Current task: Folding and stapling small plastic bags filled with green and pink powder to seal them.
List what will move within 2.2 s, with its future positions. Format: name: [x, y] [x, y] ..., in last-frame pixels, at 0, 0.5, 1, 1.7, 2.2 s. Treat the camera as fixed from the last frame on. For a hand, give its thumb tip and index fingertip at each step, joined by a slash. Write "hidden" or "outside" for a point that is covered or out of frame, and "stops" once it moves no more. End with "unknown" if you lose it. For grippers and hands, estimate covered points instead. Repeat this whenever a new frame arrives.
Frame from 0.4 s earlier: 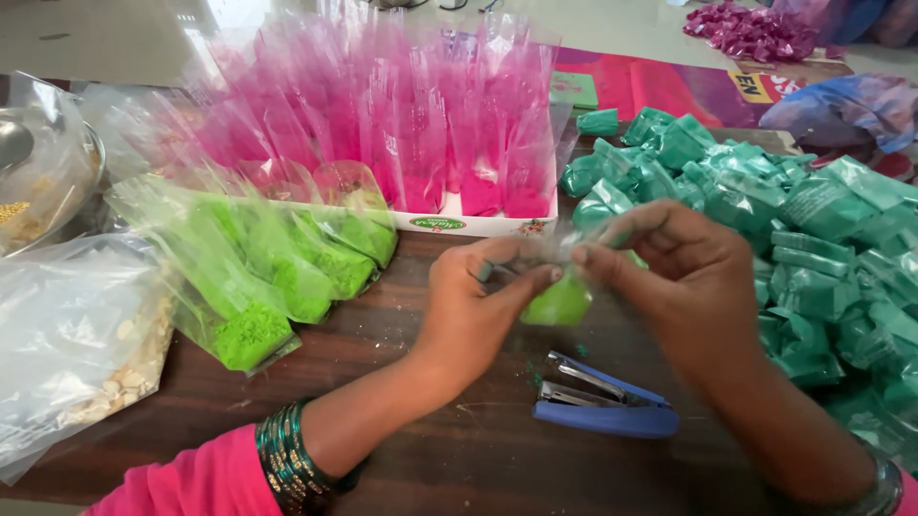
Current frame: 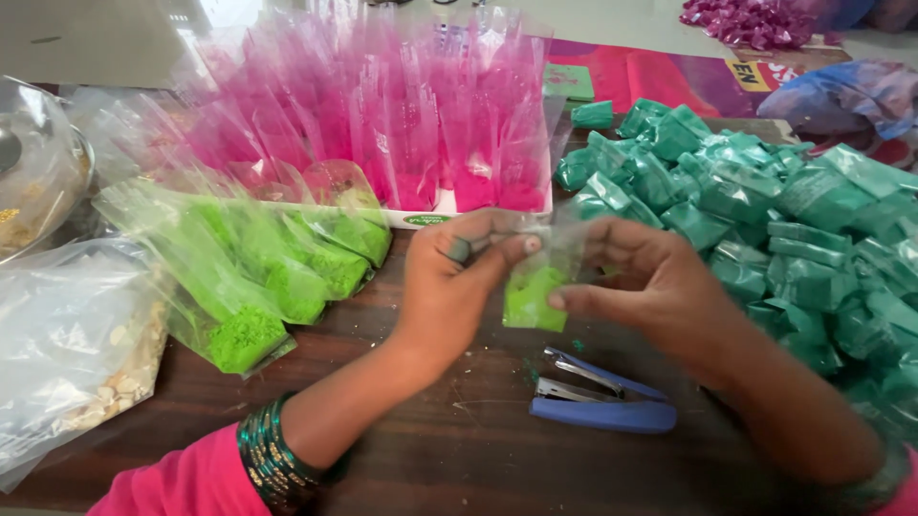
left hand: [531, 244]/[538, 245] [530, 262]/[535, 254] [536, 268]/[541, 255] [540, 272]/[542, 259] [534, 265]/[533, 257]
right hand: [565, 298]/[558, 253] [578, 272]/[576, 256] [574, 261]/[578, 250] stops

